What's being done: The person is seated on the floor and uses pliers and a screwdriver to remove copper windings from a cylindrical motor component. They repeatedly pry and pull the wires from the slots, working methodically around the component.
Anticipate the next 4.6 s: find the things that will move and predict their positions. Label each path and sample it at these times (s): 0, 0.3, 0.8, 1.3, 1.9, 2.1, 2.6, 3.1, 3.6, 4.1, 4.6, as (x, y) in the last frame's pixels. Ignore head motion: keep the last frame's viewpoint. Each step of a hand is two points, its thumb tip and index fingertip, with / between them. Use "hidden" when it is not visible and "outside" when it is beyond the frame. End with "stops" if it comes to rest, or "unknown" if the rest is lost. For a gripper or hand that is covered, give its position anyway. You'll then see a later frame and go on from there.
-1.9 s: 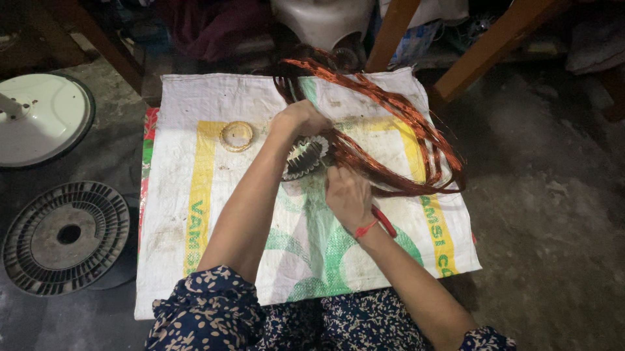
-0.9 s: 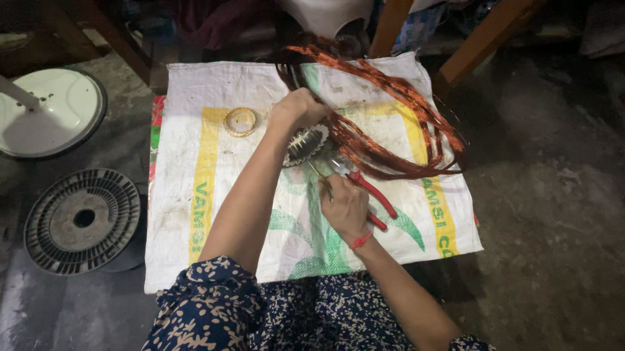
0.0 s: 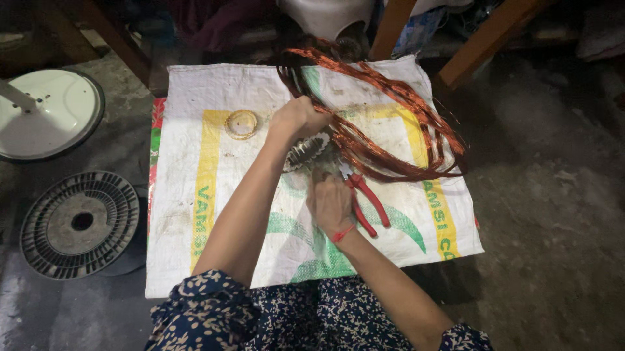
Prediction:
thin screwdriver: (315, 173) (318, 173) (320, 179) (318, 183) (308, 175) (309, 176) (315, 176) (316, 187) (320, 188) (307, 179) (313, 178)
left hand: (333, 118)/(310, 119) (325, 119)/(312, 116) (310, 109)/(295, 118) (320, 108)/(311, 111) (315, 109)/(298, 115) (314, 110)/(297, 116) (314, 110)/(296, 118) (312, 112)/(295, 132) (313, 110)/(288, 128) (318, 113)/(289, 119) (313, 120)/(297, 126)
right hand: (308, 179)/(320, 184) (320, 184)/(320, 181) (319, 183)/(324, 180) (319, 188)/(324, 191) (311, 179)/(316, 180) (311, 178)/(316, 177) (312, 176)/(319, 177) (316, 191)/(322, 193) (319, 192)/(326, 195) (308, 183)/(316, 186) (315, 185)/(320, 180)

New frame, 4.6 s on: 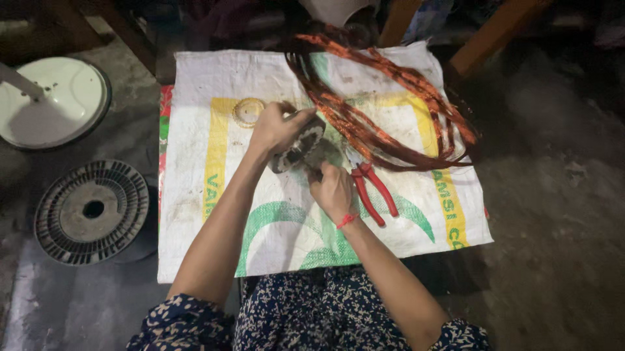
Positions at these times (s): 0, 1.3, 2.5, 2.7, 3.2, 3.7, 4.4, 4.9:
cylindrical metal motor stator: (298, 143) (300, 134) (297, 131) (297, 131) (298, 134) (297, 135) (297, 130) (297, 136)
thin screwdriver: (312, 170) (313, 156) (317, 173) (313, 166) (314, 161) (314, 166) (328, 176) (320, 175)
left hand: (313, 110)/(296, 116) (300, 108)/(301, 106) (288, 102)/(293, 107) (291, 103)/(296, 107) (296, 109)/(299, 112) (299, 103)/(293, 110) (316, 93)/(303, 97) (319, 100)/(298, 100)
right hand: (315, 176)/(320, 171) (317, 168)/(319, 164) (313, 172)/(319, 174) (310, 168)/(316, 169) (315, 167)/(318, 165) (315, 171)/(319, 166) (329, 182)/(334, 177) (321, 184)/(323, 174)

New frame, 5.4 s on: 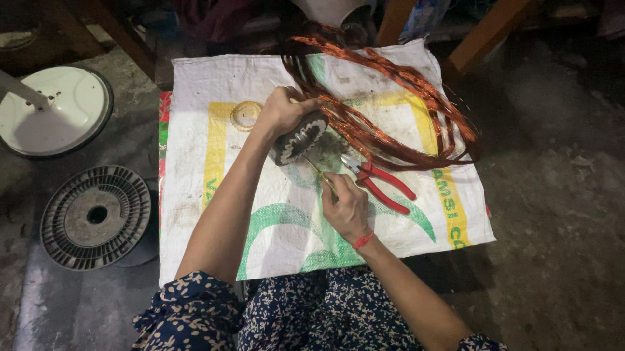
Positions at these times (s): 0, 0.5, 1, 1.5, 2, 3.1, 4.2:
thin screwdriver: (323, 176) (308, 167) (303, 165) (306, 167) (324, 168) (311, 160) (321, 163)
left hand: (319, 102)/(303, 107) (317, 102)/(306, 105) (316, 104)/(305, 108) (320, 102)/(304, 108) (324, 97)/(312, 94) (318, 98)/(305, 101) (322, 99)/(309, 100)
right hand: (325, 183)/(326, 174) (314, 174)/(315, 171) (313, 175)/(312, 175) (312, 175)/(317, 174) (329, 175)/(330, 169) (313, 165)/(319, 165) (323, 169)/(329, 172)

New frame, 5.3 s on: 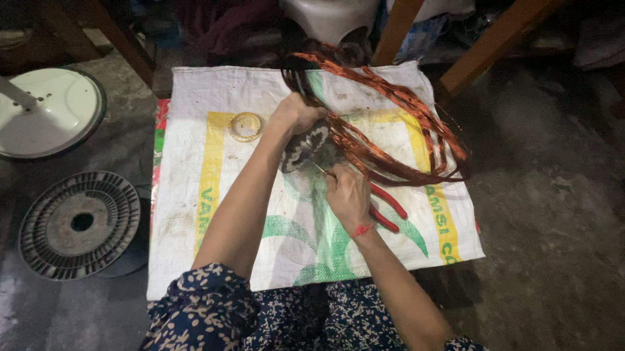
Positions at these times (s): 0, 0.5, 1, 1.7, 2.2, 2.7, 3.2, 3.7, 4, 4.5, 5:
thin screwdriver: (325, 172) (333, 169) (320, 156) (322, 157) (334, 161) (326, 157) (330, 160) (330, 182) (327, 177) stops
left hand: (327, 112)/(314, 108) (330, 109)/(307, 107) (318, 103)/(306, 105) (319, 105)/(311, 106) (319, 104)/(308, 105) (322, 108)/(313, 110) (325, 115)/(317, 111) (336, 115)/(306, 108) (333, 120)/(310, 113) stops
right hand: (330, 176)/(333, 177) (335, 170)/(341, 172) (322, 160)/(327, 162) (323, 161)/(328, 163) (333, 163)/(342, 164) (326, 158)/(331, 161) (331, 163)/(336, 165) (332, 192)/(335, 186) (333, 189)/(333, 177) (328, 187)/(329, 182) (327, 186)/(328, 179)

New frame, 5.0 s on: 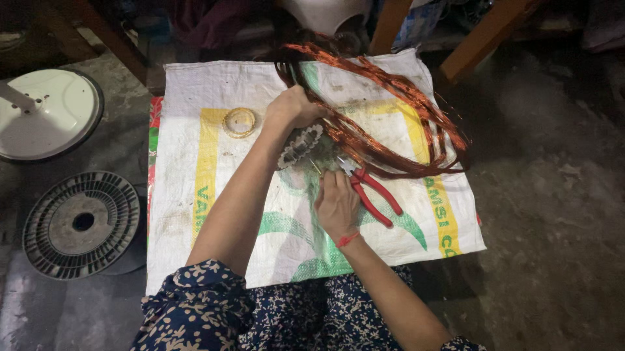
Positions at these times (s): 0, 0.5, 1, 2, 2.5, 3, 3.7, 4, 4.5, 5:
left hand: (331, 116)/(304, 108) (332, 115)/(303, 108) (332, 115)/(304, 107) (329, 115)/(303, 111) (330, 114)/(303, 107) (330, 113)/(302, 106) (330, 115)/(303, 109) (331, 116)/(301, 107) (328, 113)/(305, 108) (338, 90)/(311, 86)

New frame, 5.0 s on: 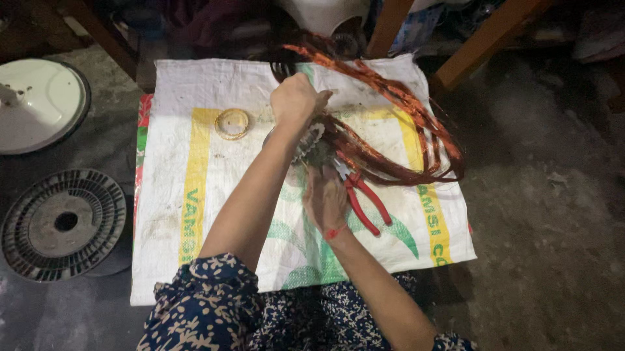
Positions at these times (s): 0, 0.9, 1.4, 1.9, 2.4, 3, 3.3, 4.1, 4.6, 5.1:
cylindrical metal motor stator: (303, 142) (298, 135) (292, 145) (285, 151) (285, 151) (287, 148) (285, 150) (287, 149) (293, 139) (299, 136)
thin screwdriver: (307, 170) (321, 171) (309, 172) (301, 174) (295, 167) (307, 178) (312, 177) (307, 169) (310, 167) (322, 161)
left hand: (333, 95)/(305, 90) (276, 143)/(278, 146) (240, 133)/(273, 154) (238, 151)/(268, 159) (239, 146)/(268, 163) (240, 146)/(267, 162) (240, 148)/(267, 166) (242, 150)/(274, 158) (257, 137)/(267, 135) (265, 123)/(279, 154)
right hand: (311, 178)/(311, 171) (325, 181)/(326, 176) (317, 184)/(315, 182) (311, 186)/(310, 180) (309, 181)/(306, 178) (311, 189)/(314, 185) (316, 187)/(319, 182) (315, 174)/(316, 171) (317, 175)/(319, 175) (328, 168)/(331, 164)

